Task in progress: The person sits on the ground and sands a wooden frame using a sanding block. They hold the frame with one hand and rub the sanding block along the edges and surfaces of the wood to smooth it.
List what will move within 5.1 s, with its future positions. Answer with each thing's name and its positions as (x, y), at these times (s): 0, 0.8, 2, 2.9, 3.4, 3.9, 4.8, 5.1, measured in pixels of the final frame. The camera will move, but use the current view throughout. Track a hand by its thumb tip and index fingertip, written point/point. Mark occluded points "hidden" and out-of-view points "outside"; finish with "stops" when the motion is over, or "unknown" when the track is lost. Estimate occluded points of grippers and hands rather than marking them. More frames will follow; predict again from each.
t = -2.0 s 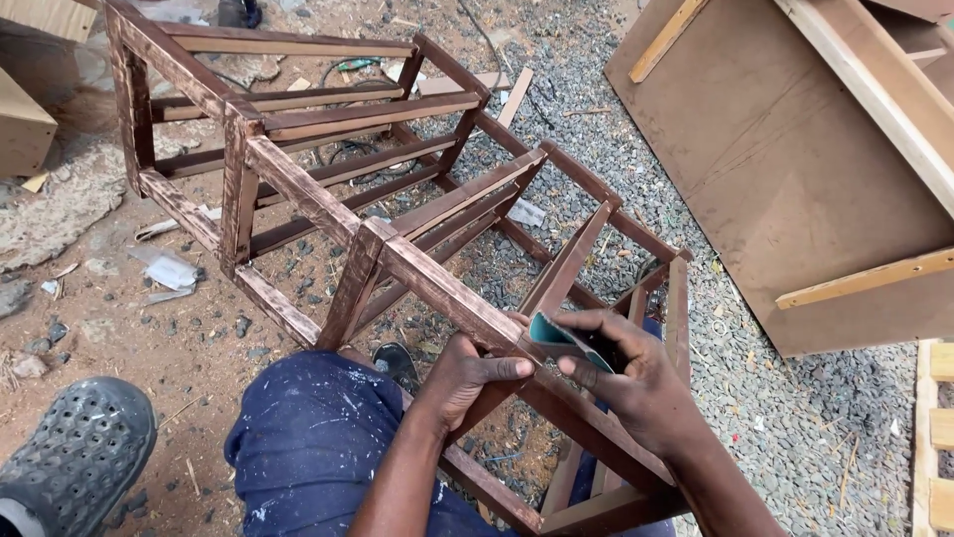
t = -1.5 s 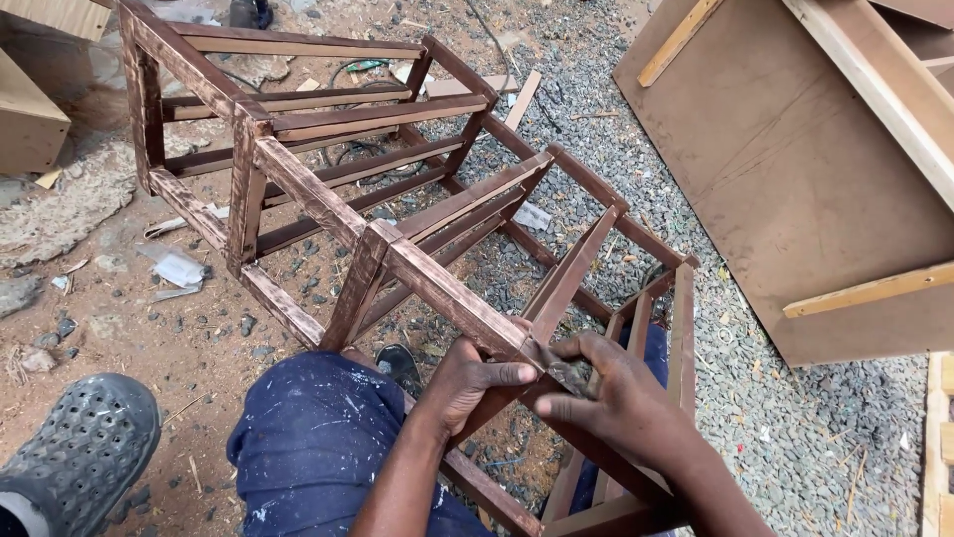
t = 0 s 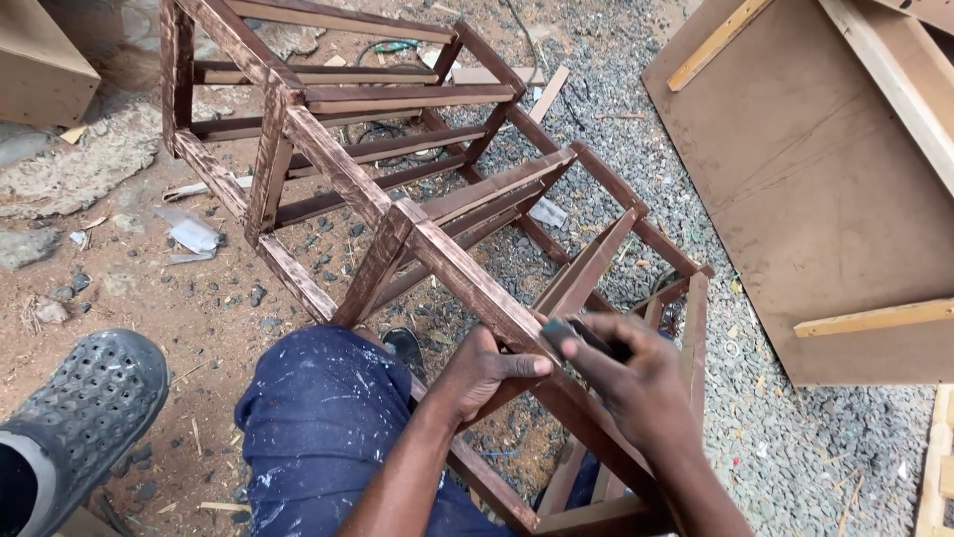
brown slatted wooden frame: (474, 227) (475, 215) (486, 227) (490, 230) (498, 225) (496, 223) (491, 222) (488, 216)
sandpaper sanding block: (581, 343) (583, 358) (620, 370) (644, 371) (637, 375) (600, 380) (542, 357) (540, 359)
left hand: (542, 366)/(546, 334) (542, 361)/(541, 347) (553, 364)/(554, 365) (499, 308)/(438, 255) (532, 355)/(530, 314) (509, 351)/(485, 347) (515, 358)/(526, 365) (515, 352)/(523, 336)
right hand: (565, 348)/(571, 336) (568, 364)/(582, 338) (577, 394)/(647, 337) (610, 371)/(646, 336) (601, 385)/(622, 341) (576, 394)/(575, 367) (524, 377)/(539, 334) (533, 383)/(541, 336)

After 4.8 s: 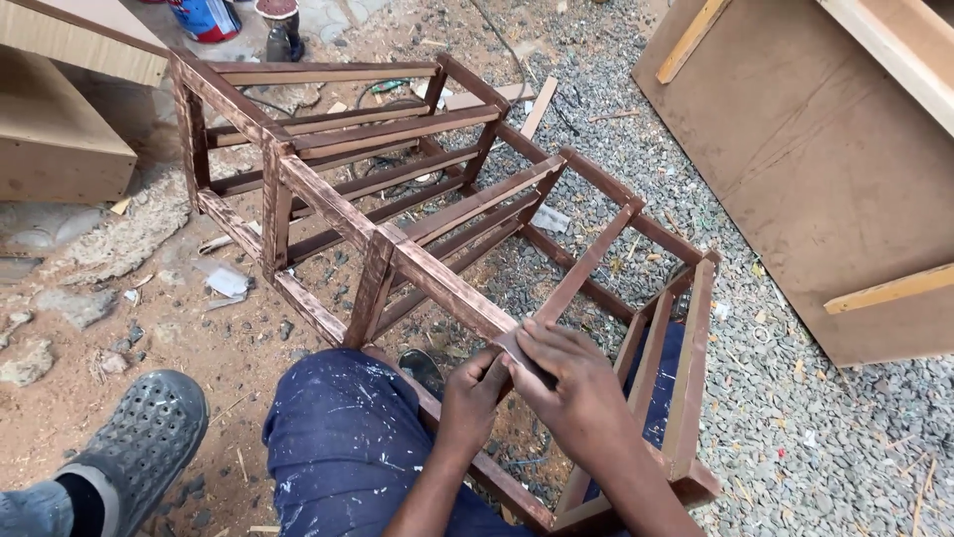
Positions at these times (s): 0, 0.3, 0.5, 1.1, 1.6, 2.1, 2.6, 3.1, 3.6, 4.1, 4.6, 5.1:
sandpaper sanding block: (526, 355) (528, 358) (526, 336) (606, 350) (555, 361) (540, 363) (538, 376) (533, 360) (551, 321) (630, 354) (583, 366) (566, 350)
left hand: (506, 361)/(520, 366) (508, 356)/(516, 341) (509, 355)/(520, 345) (528, 373)/(530, 342) (508, 346)/(487, 335) (513, 339)/(521, 346) (512, 343)/(513, 356) (506, 338)/(512, 348) (507, 342)/(513, 347) (541, 346)/(519, 356) (516, 352)/(516, 360) (532, 360)/(520, 365)
right hand: (511, 376)/(522, 334) (523, 381)/(526, 337) (510, 364)/(515, 320) (603, 357)/(588, 332) (559, 379)/(545, 336) (554, 388)/(539, 346) (554, 406)/(534, 350) (543, 386)/(536, 334) (543, 328)/(576, 367) (619, 350)/(619, 333) (573, 354)/(559, 303) (519, 340)/(545, 294)

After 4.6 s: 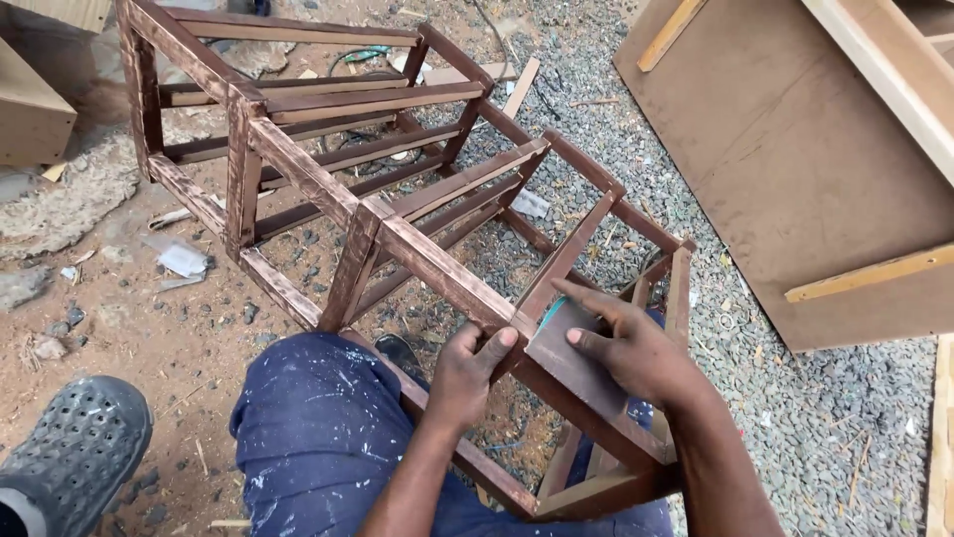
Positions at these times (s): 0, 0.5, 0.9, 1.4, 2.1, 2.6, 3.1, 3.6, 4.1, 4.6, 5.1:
brown slatted wooden frame: (447, 218) (450, 218) (449, 213) (449, 216) (457, 218) (459, 211) (482, 230) (483, 226) (465, 228) (465, 229) (458, 226)
sandpaper sanding block: (578, 354) (561, 336) (559, 345) (548, 330) (565, 352) (620, 377) (615, 390) (636, 382) (625, 369) (623, 351) (556, 358)
left hand: (509, 337)/(506, 345) (525, 345)/(511, 350) (511, 340)/(518, 358) (518, 329)/(509, 361) (505, 337)/(504, 358) (509, 324)/(434, 302) (541, 341)/(532, 329) (535, 338)/(522, 309) (530, 359)/(543, 344) (539, 361)/(542, 334) (494, 344)/(467, 338)
right hand: (569, 341)/(555, 288) (516, 324)/(540, 278) (522, 333)/(527, 293) (511, 311)/(516, 283) (523, 335)/(521, 306) (608, 362)/(621, 295) (605, 390)/(596, 366) (635, 384)/(621, 366) (617, 376)/(614, 366) (622, 360)/(609, 320) (563, 390)/(537, 325)

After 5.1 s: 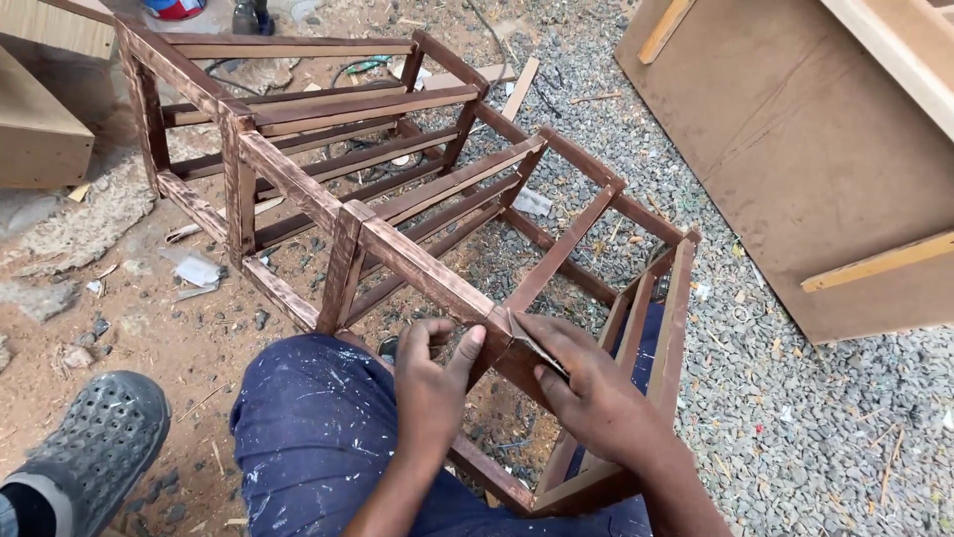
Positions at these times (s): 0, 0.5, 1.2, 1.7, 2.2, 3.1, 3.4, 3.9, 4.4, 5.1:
brown slatted wooden frame: (438, 219) (438, 215) (442, 214) (443, 213) (448, 220) (457, 222) (469, 228) (454, 246) (449, 245) (457, 246)
sandpaper sanding block: (537, 345) (512, 350) (491, 340) (490, 342) (494, 347) (594, 352) (618, 326) (630, 294) (615, 322) (640, 314)
left hand: (476, 334)/(452, 329) (487, 325)/(499, 328) (484, 320)/(492, 332) (486, 322)/(494, 324) (485, 339)/(500, 331) (514, 348)/(504, 353) (542, 323)/(534, 336) (568, 305)/(558, 331) (569, 334)/(550, 365) (551, 329)/(569, 301)
right hand: (544, 376)/(517, 313) (538, 397)/(526, 325) (523, 381)/(505, 318) (519, 388)/(510, 325) (534, 388)/(514, 317) (579, 369)/(603, 310) (601, 345)/(632, 290) (629, 325)/(645, 270) (604, 351)/(617, 304) (627, 337)/(622, 304)

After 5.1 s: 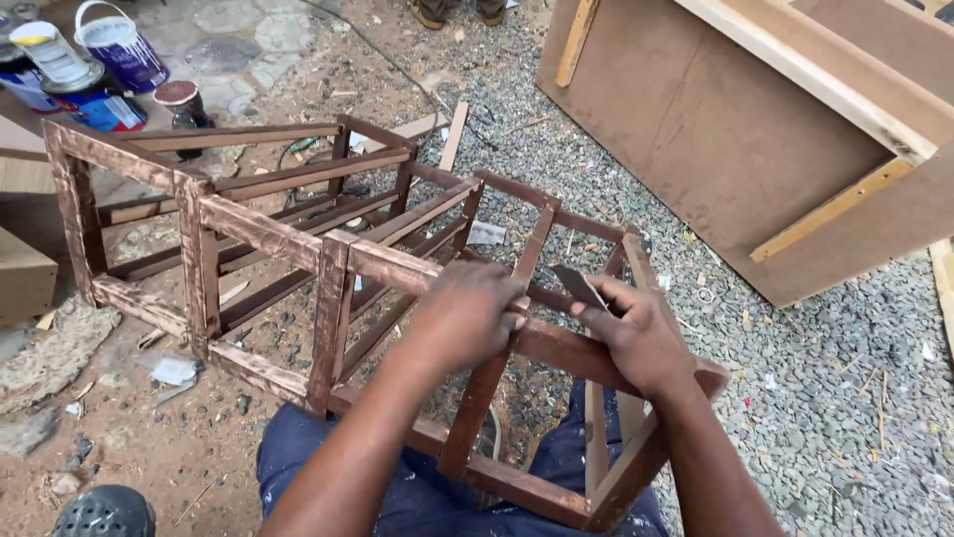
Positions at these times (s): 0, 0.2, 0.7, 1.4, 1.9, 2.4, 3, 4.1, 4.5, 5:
brown slatted wooden frame: (405, 264) (400, 262) (379, 260) (387, 250) (388, 258) (386, 261) (393, 256) (389, 263) (382, 267) (379, 267)
sandpaper sanding block: (583, 289) (584, 284) (539, 254) (485, 261) (464, 254) (487, 268) (594, 267) (536, 327) (545, 323) (484, 299)
left hand: (506, 319)/(518, 291) (527, 321)/(533, 317) (466, 301)/(460, 275) (502, 306)/(408, 195) (504, 306)/(406, 196) (501, 306)/(407, 202) (551, 337)/(547, 318) (458, 307)/(462, 275) (472, 317)/(450, 282) (475, 315)/(452, 279)
right hand: (575, 312)/(567, 285) (579, 308)/(570, 295) (551, 277)/(546, 260) (513, 263)/(505, 259) (472, 268)/(469, 272) (510, 269)/(508, 274) (599, 281)/(600, 270) (535, 352)/(521, 296) (543, 336)/(520, 303) (480, 318)/(472, 285)

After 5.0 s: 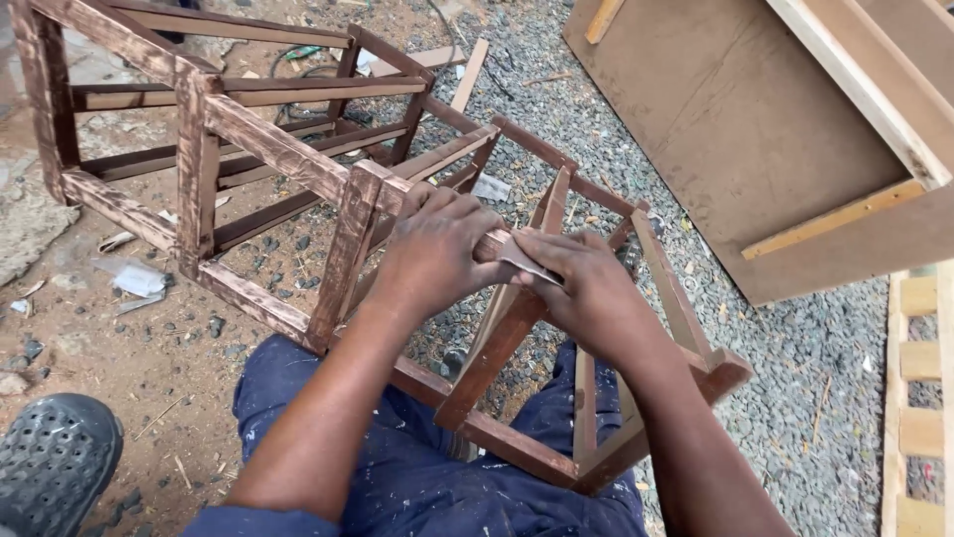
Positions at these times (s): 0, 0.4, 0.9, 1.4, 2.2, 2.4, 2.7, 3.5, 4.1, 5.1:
brown slatted wooden frame: (417, 206) (405, 206) (388, 216) (375, 205) (386, 209) (386, 205) (386, 203) (380, 204) (382, 204) (411, 221)
sandpaper sanding block: (529, 263) (522, 262) (494, 218) (556, 212) (507, 262) (434, 202) (515, 246) (522, 279) (490, 258) (614, 247)
left hand: (515, 277)/(493, 234) (424, 232)/(378, 143) (427, 236)/(350, 124) (431, 242)/(392, 167) (381, 171)/(400, 163) (351, 153)/(382, 139) (391, 191)/(386, 156) (357, 155)/(382, 139) (388, 181)/(384, 147) (472, 245)/(472, 249)
right hand: (523, 282)/(517, 244) (517, 280)/(510, 241) (478, 193)/(491, 228) (554, 190)/(548, 193) (471, 254)/(506, 196) (407, 186)/(433, 134) (475, 243)/(504, 177) (486, 277)/(521, 218) (454, 258)/(491, 201) (623, 245)/(615, 224)

